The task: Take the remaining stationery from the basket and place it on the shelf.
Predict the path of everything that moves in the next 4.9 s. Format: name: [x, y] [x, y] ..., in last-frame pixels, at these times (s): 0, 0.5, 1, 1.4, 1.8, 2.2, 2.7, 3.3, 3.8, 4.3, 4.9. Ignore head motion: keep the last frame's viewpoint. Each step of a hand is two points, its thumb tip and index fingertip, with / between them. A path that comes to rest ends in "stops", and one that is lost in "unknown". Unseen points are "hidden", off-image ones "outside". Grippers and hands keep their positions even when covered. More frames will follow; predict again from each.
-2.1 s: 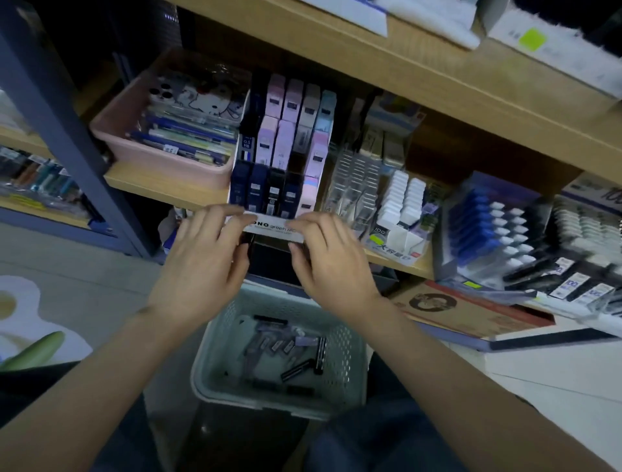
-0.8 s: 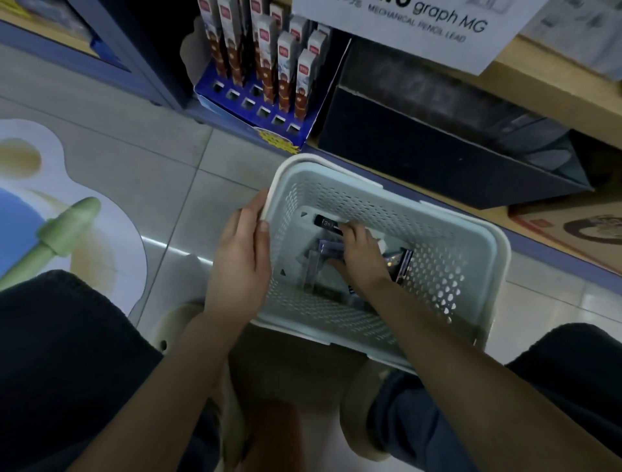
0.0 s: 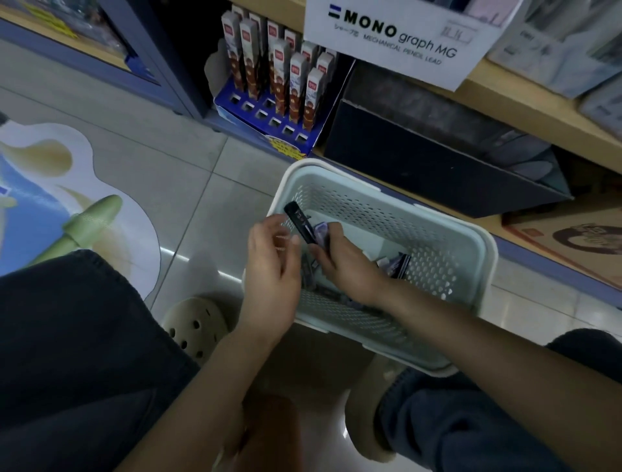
black lead case with blue stripe: [302, 225] [301, 244] [280, 207] [229, 197] [231, 208] [219, 211] [262, 196] [474, 118] hidden hidden hidden
purple lead case: [322, 236] [329, 212] [296, 217] [247, 205] [251, 216] [243, 224] [224, 237] [396, 180] outside hidden hidden
clear lead case: hidden hidden hidden hidden hidden [292, 272] [308, 244] [499, 225] outside outside outside
clear lead case: hidden hidden hidden hidden hidden hidden [298, 247] [457, 167] hidden hidden hidden
clear lead case: hidden hidden hidden hidden hidden hidden hidden [362, 216] outside outside outside
left hand: [299, 233]/[293, 214] [300, 210]/[318, 203] [291, 198]/[308, 195] [240, 187]/[251, 183] [244, 199]/[259, 197] [237, 200]/[250, 204] [258, 233]/[260, 240] [439, 216]/[461, 207] unknown
right hand: [306, 242]/[318, 240] [329, 207]/[316, 217] [291, 222]/[299, 186] [318, 259]/[322, 240] [288, 263]/[297, 247] [279, 281]/[280, 266] [297, 237]/[302, 236] [491, 182]/[473, 182] unknown

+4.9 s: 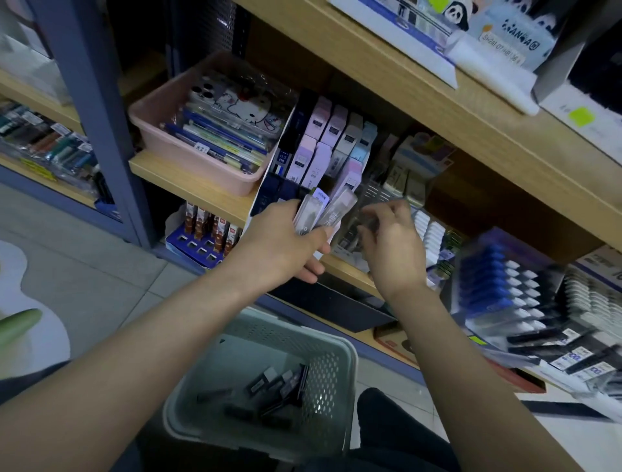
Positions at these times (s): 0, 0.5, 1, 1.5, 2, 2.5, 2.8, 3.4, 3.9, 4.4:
black lead case with blue stripe: hidden hidden hidden [311, 217] [306, 205] [310, 204] [307, 203] [311, 218] [313, 224] [303, 244]
purple lead case: [319, 200] [320, 205] [316, 211] [327, 224] [323, 207] [327, 204] [322, 208] [329, 229] [335, 241] [372, 225]
clear lead case: [362, 232] [369, 247] hidden hidden hidden hidden hidden hidden hidden hidden
clear lead case: [337, 209] [376, 216] [364, 232] hidden hidden hidden hidden hidden hidden hidden
clear lead case: [308, 214] [307, 219] [308, 217] [317, 260] [347, 247] [378, 229] [366, 231] [355, 238] hidden hidden
left hand: [333, 224]/[334, 225] [331, 231]/[331, 237] [332, 221]/[321, 228] [342, 230]/[336, 231] [345, 218]/[333, 216] [321, 212]/[329, 212] [313, 213]/[321, 214] [326, 220]/[331, 217] [338, 230]/[344, 227] [354, 214]/[349, 224]
right hand: [364, 219]/[365, 207] [392, 207]/[389, 209] [366, 227]/[368, 215] [344, 216]/[330, 230] [352, 251]/[355, 248] [388, 220]/[393, 217] [367, 223]/[370, 212] [353, 232]/[357, 226] [359, 220]/[349, 220] [386, 225]/[393, 217]

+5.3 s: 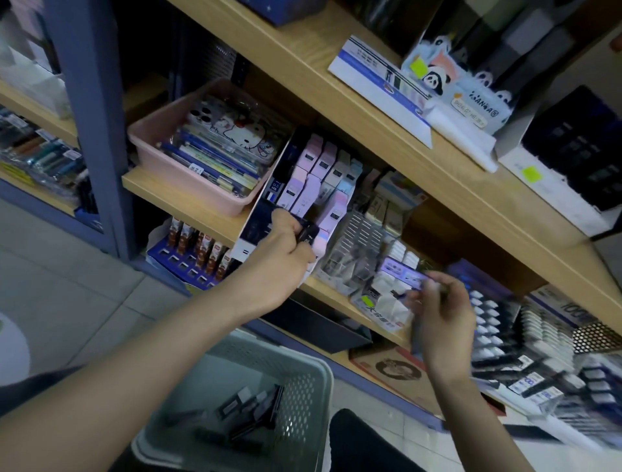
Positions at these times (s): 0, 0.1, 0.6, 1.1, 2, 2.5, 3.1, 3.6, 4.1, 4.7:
black lead case with blue stripe: [308, 235] [325, 242] [366, 272] [375, 286] [391, 325] [383, 271] [304, 250] stops
purple lead case: [404, 274] [420, 291] [425, 298] [413, 298] stops
left hand: [305, 239]/[305, 233] [328, 247]/[328, 242] [377, 274]/[387, 273] [391, 287]/[404, 288] [413, 310]/[428, 299] [295, 254]/[295, 227] [271, 246]/[292, 217] [263, 252]/[286, 221] [197, 355]/[195, 333] [198, 347]/[197, 320]
right hand: [427, 278]/[423, 272] [444, 293]/[440, 287] [449, 297]/[443, 283] [421, 291]/[425, 284] [392, 338]/[400, 339] [397, 272]/[406, 266] [302, 245]/[304, 235] [313, 253]/[311, 235] [256, 383]/[249, 362] [231, 416]/[235, 371]

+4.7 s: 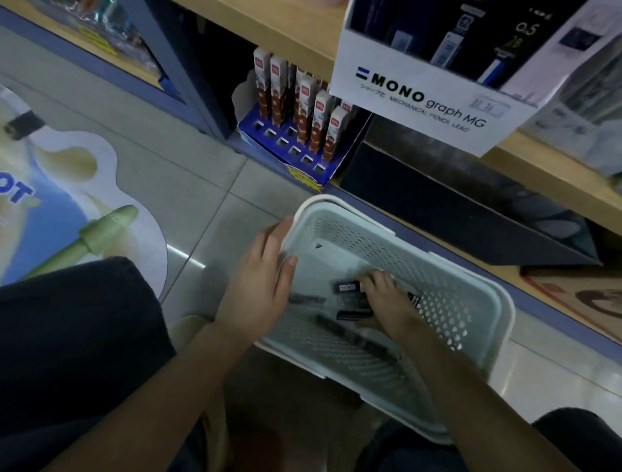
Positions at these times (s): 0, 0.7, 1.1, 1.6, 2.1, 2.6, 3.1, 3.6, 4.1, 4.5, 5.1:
black lead case with white label: [354, 314] [333, 270] [299, 279] [212, 267] [217, 263] [217, 263] [238, 271] [241, 294] [275, 278] [547, 176] [521, 10]
clear lead case: hidden [329, 258] [296, 262] [215, 256] [222, 250] [222, 250] [244, 262] [242, 282] [298, 284] hidden hidden
dark lead case with white cap: hidden hidden hidden hidden hidden hidden [259, 314] [259, 352] outside hidden hidden
clear lead case: hidden hidden hidden hidden [318, 291] [315, 283] [302, 273] [293, 311] [466, 326] hidden outside
clear lead case: [307, 300] [307, 300] [307, 300] [307, 300] [307, 300] [313, 286] [305, 273] hidden hidden hidden [331, 279]
left hand: [297, 252]/[296, 215] [290, 278]/[285, 251] [325, 265]/[332, 258] [231, 259]/[240, 258] [235, 252]/[241, 252] [235, 253]/[241, 252] [269, 268]/[273, 268] [278, 280]/[285, 273] [401, 295]/[416, 308] unknown
right hand: [350, 320]/[353, 272] [331, 281]/[337, 273] [301, 315]/[309, 268] [343, 302]/[343, 288] [324, 297]/[325, 301] [333, 297]/[327, 280] [307, 283]/[299, 280] [272, 330]/[279, 305] [529, 366]/[551, 328] unknown

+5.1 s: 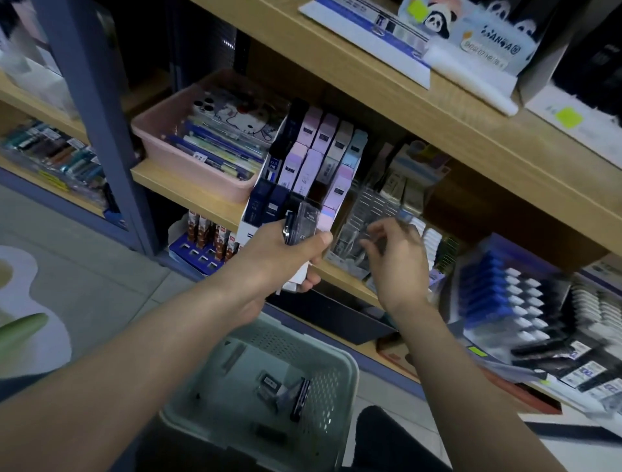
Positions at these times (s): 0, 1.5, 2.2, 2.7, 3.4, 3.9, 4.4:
black lead case with white label: [289, 232] [306, 239] [309, 268] [317, 273] [304, 252] [305, 263] [313, 257]
clear lead case: [305, 224] [333, 243] [337, 277] [357, 270] [384, 247] [365, 243] [370, 231]
dark lead case with white cap: [296, 275] [346, 286] [413, 278] [420, 271] stops
clear lead case: [365, 243] hidden [382, 254] hidden hidden hidden hidden
left hand: [330, 230]/[327, 240] [354, 253]/[358, 250] [353, 249]/[362, 255] [365, 242]/[389, 245] [314, 261]/[315, 259] [318, 259]/[334, 247] [318, 245]/[315, 229]
right hand: [365, 238]/[367, 226] [329, 303]/[348, 269] [418, 272]/[426, 262] [382, 254]/[371, 267] [396, 247]/[398, 237] [373, 242]/[370, 231] [313, 263]/[314, 236]

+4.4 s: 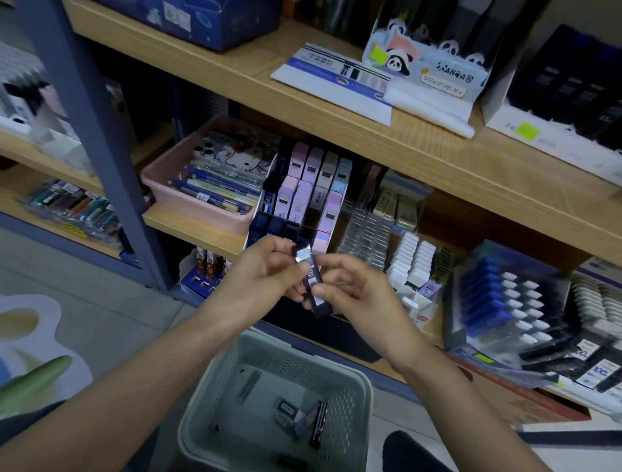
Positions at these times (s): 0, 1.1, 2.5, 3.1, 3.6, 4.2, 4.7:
black lead case with white label: [312, 279] [274, 241] [271, 245] stops
bunch of clear and dark lead cases: [289, 416] [289, 416] [289, 416] [278, 406] [253, 376] [181, 364] [185, 367]
left hand: [311, 269]/[307, 254] [239, 240]/[266, 218] [225, 363]/[229, 338] [218, 370]/[222, 345] [235, 375]/[233, 365] [191, 361]/[198, 366] [198, 364]/[199, 375]
right hand: [308, 286]/[306, 261] [264, 232]/[270, 222] [288, 397]/[287, 375] [282, 409]/[288, 395] [245, 391]/[251, 381] [261, 390]/[251, 372] [261, 394]/[266, 384]

